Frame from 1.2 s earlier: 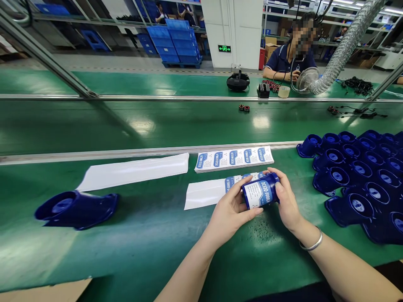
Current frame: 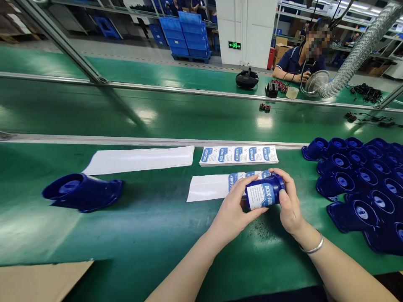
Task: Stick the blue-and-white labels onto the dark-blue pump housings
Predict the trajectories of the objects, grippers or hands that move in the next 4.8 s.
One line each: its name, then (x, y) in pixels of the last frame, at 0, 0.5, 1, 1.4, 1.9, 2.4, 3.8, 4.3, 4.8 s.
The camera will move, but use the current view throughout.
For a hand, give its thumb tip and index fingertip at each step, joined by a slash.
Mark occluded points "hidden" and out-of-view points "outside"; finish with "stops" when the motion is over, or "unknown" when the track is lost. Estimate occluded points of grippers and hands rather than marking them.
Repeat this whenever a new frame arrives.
dark-blue pump housing: (263, 194) (259, 198) (261, 195) (258, 195) (256, 198) (257, 194) (254, 193) (252, 200) (253, 195)
left hand: (266, 209)/(258, 177) (258, 193)/(255, 184) (269, 210)/(259, 181) (266, 203)/(256, 185) (251, 184)/(253, 184) (269, 204)/(254, 183) (269, 203)/(253, 179) (257, 194)/(249, 177) (261, 194)/(249, 174)
right hand: (282, 191)/(274, 172) (273, 202)/(268, 178) (278, 191)/(271, 173) (272, 199)/(268, 176) (271, 195)/(265, 176) (273, 193)/(268, 174) (269, 198)/(266, 175) (261, 216)/(269, 193) (262, 211)/(276, 183)

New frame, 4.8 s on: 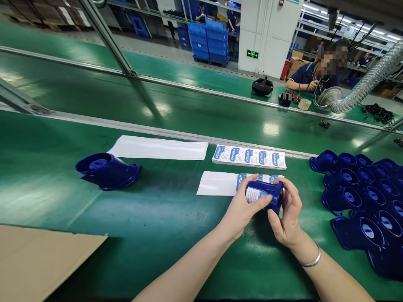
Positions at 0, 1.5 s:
dark-blue pump housing: (263, 195) (270, 201)
left hand: (272, 195)/(260, 175) (278, 232)/(277, 185)
right hand: (270, 212)/(288, 186) (288, 193)/(280, 179)

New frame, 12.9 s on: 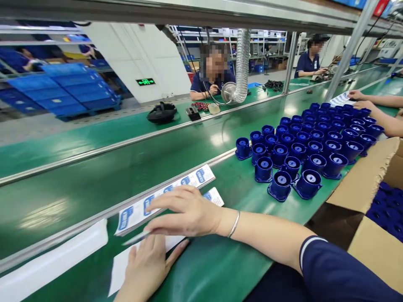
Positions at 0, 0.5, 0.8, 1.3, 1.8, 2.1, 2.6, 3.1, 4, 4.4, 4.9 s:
dark-blue pump housing: (280, 185) (280, 185) (280, 185) (266, 191) (157, 227) (165, 231) (180, 229) (180, 231) (186, 227) stops
blue-and-white label: (137, 238) (272, 144) (278, 159) (279, 148) (175, 226) (197, 205) (206, 209) (201, 224) stops
left hand: (182, 243)/(170, 218) (188, 232)/(162, 211) (210, 229)/(202, 201) (239, 252)/(247, 228) (150, 222)/(168, 216) (138, 230)/(174, 214) (160, 229)/(184, 214) (174, 227)/(182, 212) (177, 226)/(187, 213) stops
right hand: (148, 231)/(147, 226) (264, 175)/(275, 148) (276, 190)/(281, 162) (262, 191)/(283, 162) (168, 256)/(148, 229) (196, 203)/(201, 199) (195, 211)/(206, 205) (187, 231)/(205, 222) (186, 228)/(203, 221) stops

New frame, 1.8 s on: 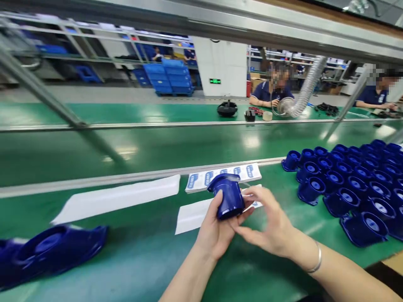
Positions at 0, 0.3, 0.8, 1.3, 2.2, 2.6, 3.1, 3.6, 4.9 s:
dark-blue pump housing: (228, 196) (227, 203) (235, 207) (236, 209) stops
blue-and-white label: (253, 202) (259, 193) (262, 200) (256, 211) (254, 208) stops
left hand: (225, 190)/(237, 192) (215, 192)/(234, 192) (226, 199)/(238, 195) (238, 203)/(238, 193) (238, 203)/(240, 196) (238, 202)/(240, 196) (239, 203)/(240, 196) (246, 209)/(241, 198) (237, 201)/(240, 196)
right hand: (240, 224)/(248, 195) (261, 190)/(264, 189) (257, 197)/(262, 196) (249, 211)/(259, 211) (246, 208)/(256, 209) (247, 208)/(257, 208) (248, 209)/(256, 208) (247, 207)/(256, 207) (246, 205)/(253, 204)

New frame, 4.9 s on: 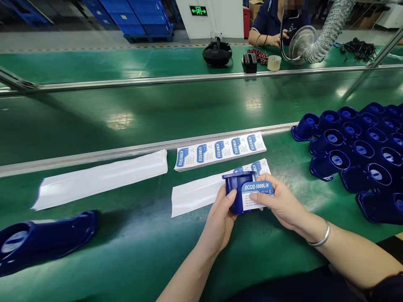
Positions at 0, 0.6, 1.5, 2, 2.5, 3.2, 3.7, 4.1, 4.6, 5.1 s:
dark-blue pump housing: (240, 192) (238, 194) (238, 204) (243, 200) (243, 199) (227, 193) (237, 197) (237, 205) (238, 201) (255, 203)
blue-and-white label: (257, 195) (255, 198) (255, 211) (259, 204) (255, 203) (239, 197) (250, 204) (248, 213) (239, 206) (253, 206)
left hand: (236, 186)/(240, 175) (240, 186)/(237, 174) (240, 195)/(239, 177) (256, 218)/(244, 179) (256, 208)/(242, 179) (232, 201)/(226, 177) (248, 208)/(240, 181) (245, 220)/(239, 185) (227, 193)/(250, 189) (246, 192)/(267, 202)
right hand: (248, 195)/(257, 188) (247, 200)/(256, 194) (247, 225)/(242, 177) (251, 224)/(243, 174) (246, 221)/(242, 174) (262, 215)/(254, 169) (261, 192)/(277, 208) (258, 194)/(273, 209) (269, 173)/(259, 167) (264, 178)/(248, 174)

